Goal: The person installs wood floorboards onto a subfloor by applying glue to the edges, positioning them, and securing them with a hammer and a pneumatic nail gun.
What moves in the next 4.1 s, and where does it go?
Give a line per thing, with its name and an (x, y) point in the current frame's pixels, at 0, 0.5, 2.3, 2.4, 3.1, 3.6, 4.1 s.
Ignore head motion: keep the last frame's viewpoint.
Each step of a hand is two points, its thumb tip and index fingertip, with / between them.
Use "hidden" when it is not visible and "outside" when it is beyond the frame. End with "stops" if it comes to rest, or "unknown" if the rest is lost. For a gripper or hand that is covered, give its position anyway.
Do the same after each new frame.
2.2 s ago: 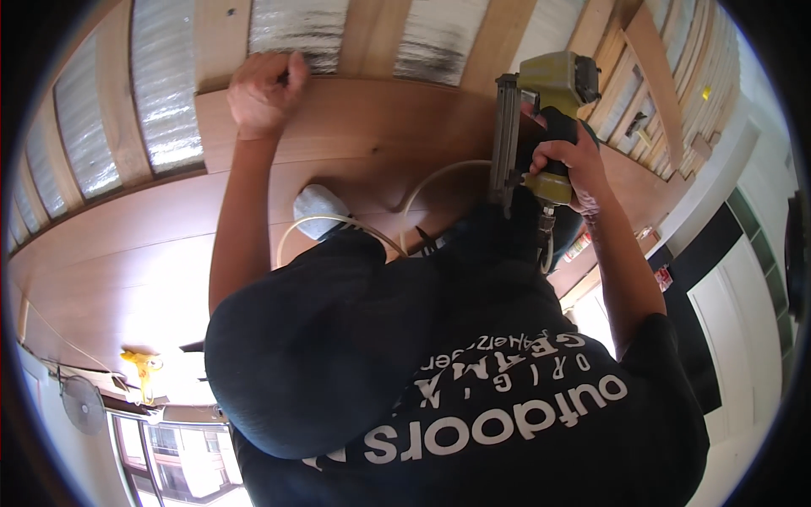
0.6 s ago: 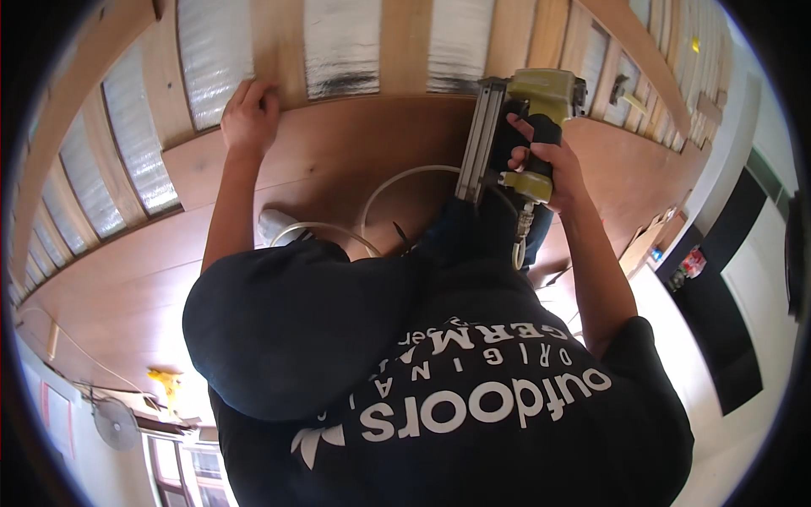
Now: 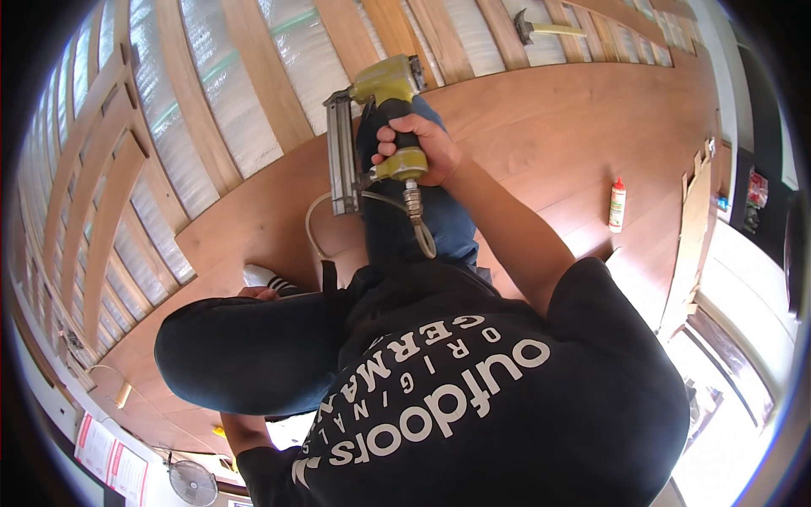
olive-green pneumatic nail gun: (380, 120) (386, 112) (227, 38) (227, 43) (274, 68) stops
left hand: (278, 310)/(271, 297) (163, 275)/(156, 275) (204, 78)/(196, 70) (193, 74)/(187, 67) outside unknown
right hand: (392, 124)/(388, 137) (419, 105)/(417, 120) (469, 149)/(484, 120) (509, 178)/(524, 155) unknown

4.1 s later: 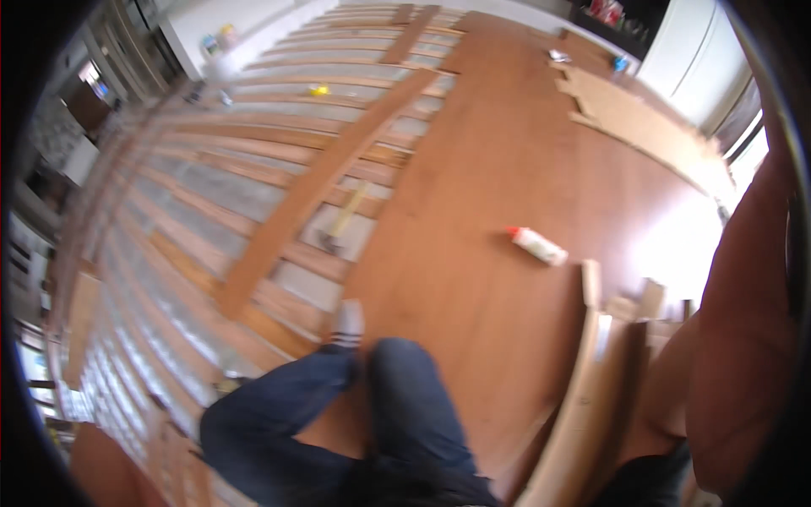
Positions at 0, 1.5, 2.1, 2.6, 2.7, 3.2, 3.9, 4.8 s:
claw hammer with yellowish handle: (345, 215) (280, 174) (241, 187) stops
long reddish-brown floorboard: (317, 180) (317, 180) (323, 179) (342, 169) (367, 176) (338, 237) (345, 239) (307, 262)
white glue bottle with red nozzle: (539, 246) (539, 246) (539, 246) (539, 246) (539, 246) (529, 202) (513, 146) (235, 224)
left hand: (72, 357)/(41, 342) (273, 191)/(266, 188) (275, 240)/(258, 209) (300, 245)/(283, 212) (332, 250)/(314, 217) (320, 275)/(311, 262) (276, 379)/(281, 394) (247, 369)/(254, 364)
right hand: outside (391, 189)/(394, 180) (369, 209)/(370, 199) (367, 207)/(370, 198) (389, 197)/(391, 188) (530, 269)/(520, 288) (523, 137)/(511, 142) (236, 214)/(233, 216)

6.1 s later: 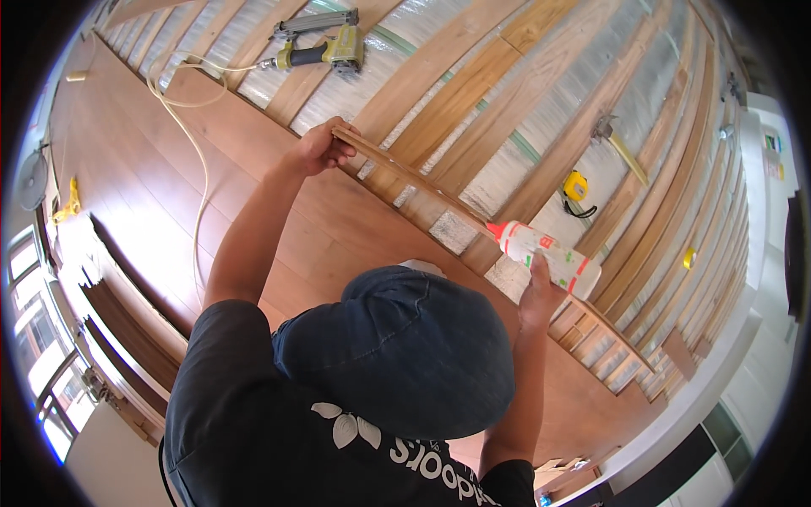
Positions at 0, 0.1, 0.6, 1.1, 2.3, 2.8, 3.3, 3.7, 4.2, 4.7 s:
long reddish-brown floorboard: (482, 226) (477, 217) (479, 224) (491, 240) (455, 202) (513, 242) (487, 226) (530, 262) (546, 276) (556, 284)
white glue bottle with red nozzle: (547, 257) (530, 237) (407, 126) (573, 293) (543, 257) (605, 323) (582, 296) (614, 337) (639, 359) (648, 370)
left hand: (344, 122)/(356, 136) (347, 120)/(359, 134) (345, 122)/(359, 139) (339, 125)/(352, 138) (361, 141)/(364, 138) (463, 213)/(472, 209) (388, 159)/(397, 154) (489, 237)/(501, 232) (491, 235)/(505, 227) (490, 229)/(503, 219)
right hand: (537, 255)/(551, 243) (519, 236)/(532, 223) (384, 136)/(393, 119) (565, 291)/(577, 280) (524, 256)/(543, 244) (594, 320)/(602, 314) (567, 296)/(581, 285) (605, 333)/(612, 328) (633, 355)/(639, 351) (642, 366)/(647, 363)

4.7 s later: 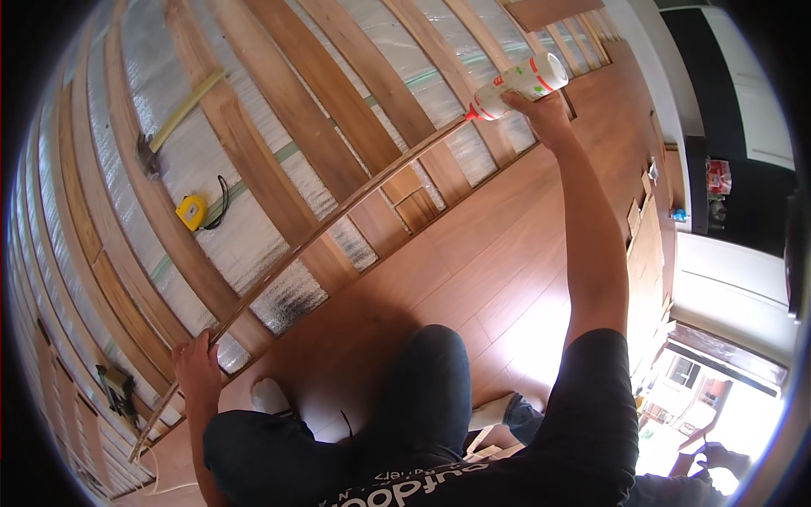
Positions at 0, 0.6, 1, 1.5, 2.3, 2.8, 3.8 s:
long reddish-brown floorboard: (323, 228) (311, 242) (280, 250) (347, 294) (343, 353) (323, 326) (387, 307)
white glue bottle with red nozzle: (518, 86) (525, 105) (574, 336) (655, 383) (724, 374) (711, 370) (535, 349)
left hand: (213, 348)/(206, 330) (255, 308)/(249, 295) (220, 332)/(209, 322) outside outside outside outside
right hand: (504, 97)/(505, 85) (509, 122)/(517, 99) (584, 343)/(579, 328) (659, 404)/(668, 371) (724, 387)/(733, 351) (713, 381)/(720, 351) (553, 352)/(541, 343)

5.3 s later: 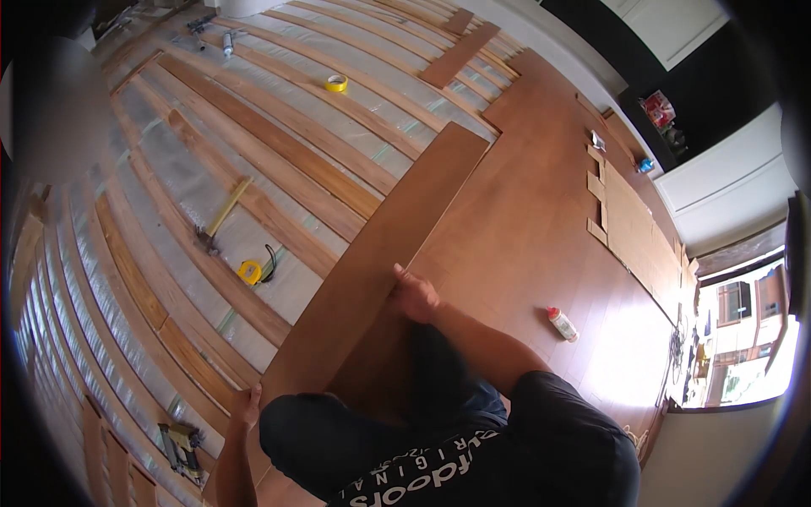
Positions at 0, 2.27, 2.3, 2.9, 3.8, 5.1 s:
olive-green pneumatic nail gun: (182, 447) (182, 447) (182, 447) (176, 448) (196, 300) (195, 307)
claw hammer with yellowish handle: (223, 213) (223, 213) (223, 213) (223, 213) (231, 203) (362, 212)
long reddish-brown floorboard: (361, 281) (333, 305) (333, 302) (421, 301) stops
left hand: (255, 382)/(261, 395) (292, 347)/(270, 343) (294, 346)/(272, 341) (204, 467)/(190, 464) (220, 318)/(207, 305) (339, 344)/(339, 336)
right hand: (396, 268)/(382, 268) (450, 301)/(444, 291) (453, 300)/(446, 290) (416, 298)/(407, 284) (237, 216)/(230, 208) (370, 215)/(360, 212)

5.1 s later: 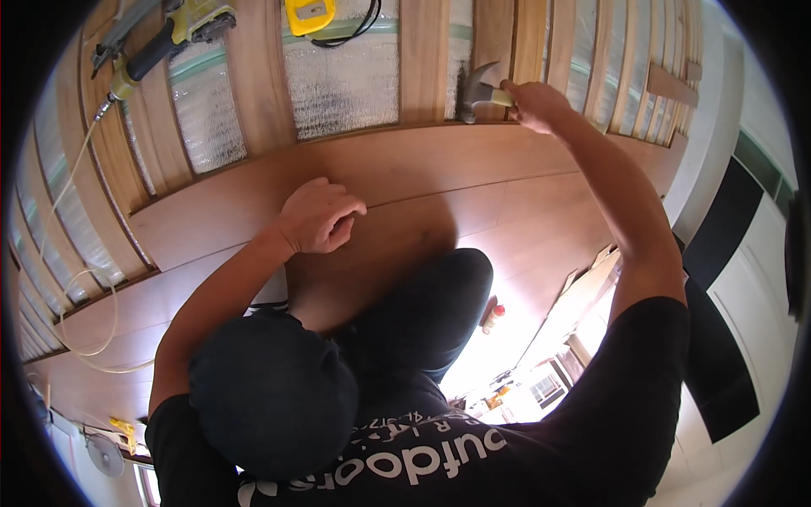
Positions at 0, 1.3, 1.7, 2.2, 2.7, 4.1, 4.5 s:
claw hammer with yellowish handle: (513, 99) (511, 107) (477, 153) (443, 92) (545, 78) (543, 87) (542, 93)
left hand: (347, 219)/(358, 214) (340, 226)/(351, 224) (383, 213)/(385, 180) (450, 84)/(444, 75) (556, 86)/(551, 80) (529, 106)/(528, 80) (526, 108)/(525, 79)
right hand: (515, 111)/(507, 90) (502, 115)/(500, 94) (463, 167)/(474, 147) (545, 149)/(561, 142) (535, 148)/(550, 137) (530, 144)/(545, 131) (529, 143)/(548, 128)

